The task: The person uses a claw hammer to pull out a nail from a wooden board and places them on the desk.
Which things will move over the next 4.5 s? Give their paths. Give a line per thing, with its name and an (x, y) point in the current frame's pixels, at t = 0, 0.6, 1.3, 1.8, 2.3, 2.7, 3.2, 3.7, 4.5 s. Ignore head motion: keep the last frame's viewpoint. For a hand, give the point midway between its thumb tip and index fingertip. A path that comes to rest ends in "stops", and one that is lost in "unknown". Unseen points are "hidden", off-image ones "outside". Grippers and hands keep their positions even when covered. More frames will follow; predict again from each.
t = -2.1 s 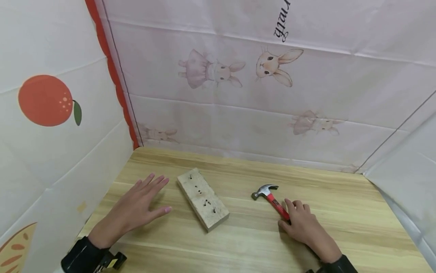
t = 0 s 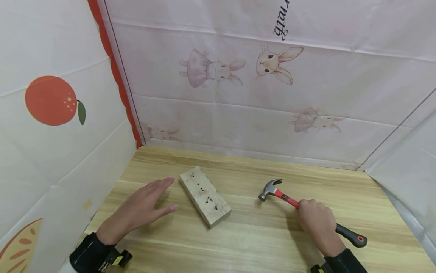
red and black claw hammer: (292, 202) (287, 202) (278, 206) (272, 209) (265, 213) (260, 219) (256, 225) (253, 227) (256, 220)
left hand: (172, 193) (178, 191) (187, 193) (194, 200) (202, 203) (211, 209) (220, 221) (219, 228) (217, 219)
right hand: (300, 212) (295, 211) (286, 211) (280, 212) (272, 214) (268, 219) (263, 222) (260, 225) (233, 263)

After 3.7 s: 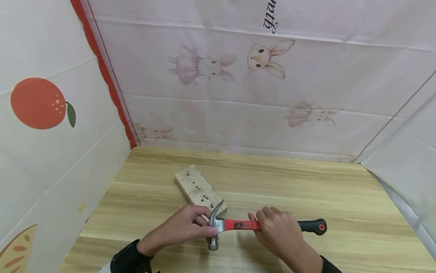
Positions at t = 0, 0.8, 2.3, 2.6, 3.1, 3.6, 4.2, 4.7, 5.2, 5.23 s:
red and black claw hammer: (248, 225) (250, 218) (249, 222) (251, 226) (261, 231) stops
wooden board: (200, 194) (200, 194) (200, 194) (200, 194) (200, 194) (200, 194) (203, 195) (204, 198) (209, 205) (210, 205)
thin metal nail: (211, 205) (211, 205) (211, 205) (211, 205) (211, 205) (211, 205) (212, 205) (216, 208) (224, 213) (224, 213)
thin metal nail: (202, 198) (202, 198) (202, 198) (202, 198) (202, 198) (202, 198) (203, 198) (206, 202) (213, 207) (214, 207)
left hand: (214, 227) (211, 218) (218, 232) (217, 236) (192, 186) (186, 175) (187, 178) (188, 182) (191, 188) (191, 188)
right hand: (255, 222) (226, 262) (279, 204) (280, 206) (288, 213) stops

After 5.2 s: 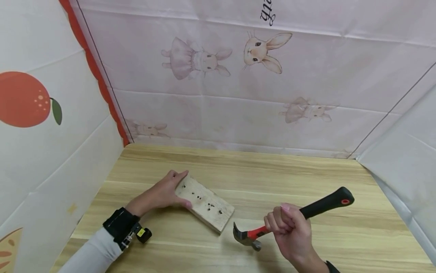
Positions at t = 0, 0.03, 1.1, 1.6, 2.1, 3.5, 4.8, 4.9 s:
red and black claw hammer: (261, 231) (261, 231) (259, 216) (253, 213) (248, 210) (250, 210) (261, 214) (262, 214)
thin metal nail: (220, 212) (221, 212) (230, 215) (230, 215) (230, 215) (231, 213) stops
thin metal nail: (209, 206) (210, 206) (218, 211) stops
left hand: (187, 186) (187, 187) (193, 192) stops
right hand: (284, 213) (284, 213) (257, 192) (244, 191) (237, 189) (252, 189) (281, 196) (282, 196)

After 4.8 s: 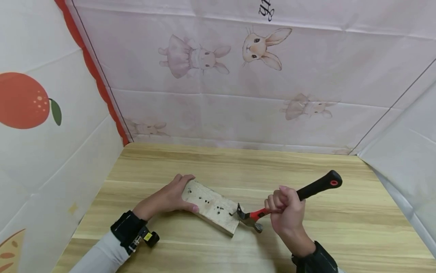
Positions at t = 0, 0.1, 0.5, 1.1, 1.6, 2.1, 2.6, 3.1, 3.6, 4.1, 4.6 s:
thin metal nail: (234, 213) (234, 213) (235, 212) (236, 211) (232, 211) (230, 214) (230, 215) (223, 205) (195, 211) (190, 225) (190, 226)
left hand: (194, 191) (194, 191) (194, 191) (196, 185) (215, 198) (224, 215) (226, 218) (219, 210) (189, 219) (181, 231) (184, 234)
right hand: (281, 195) (282, 195) (288, 199) (291, 198) (292, 199) (288, 203) (289, 204) (286, 207) stops

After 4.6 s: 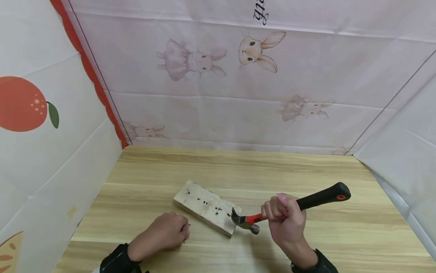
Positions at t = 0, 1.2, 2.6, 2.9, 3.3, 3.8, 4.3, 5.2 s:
red and black claw hammer: (258, 218) (239, 208) (229, 206) (230, 207) (235, 207) (242, 208) (247, 208) (248, 214)
left hand: (183, 234) (190, 194) unknown
right hand: (279, 204) (224, 184) (214, 184) (220, 184) (233, 188) (256, 191) (266, 193) (271, 199)

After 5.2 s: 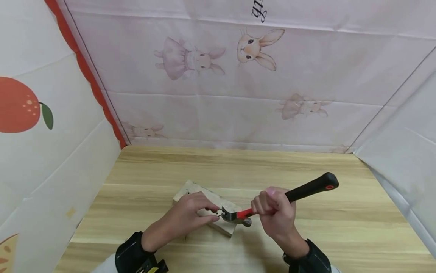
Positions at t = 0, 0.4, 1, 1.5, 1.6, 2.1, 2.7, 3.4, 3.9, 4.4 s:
red and black claw hammer: (248, 213) (249, 215) (254, 218) (259, 218) (259, 218) (259, 218) (259, 218) (240, 197) (223, 188) (205, 176)
thin metal nail: (221, 215) (222, 217) (203, 204) (179, 217) (179, 218) (179, 225) (178, 231) stops
left hand: (216, 215) (218, 219) (199, 211) (172, 224) (172, 226) (172, 228) (174, 229) (188, 192) (192, 196) (196, 198)
right hand: (271, 198) (271, 200) (275, 206) (280, 206) (279, 206) (279, 206) (278, 205) (241, 177) (211, 170) (192, 171)

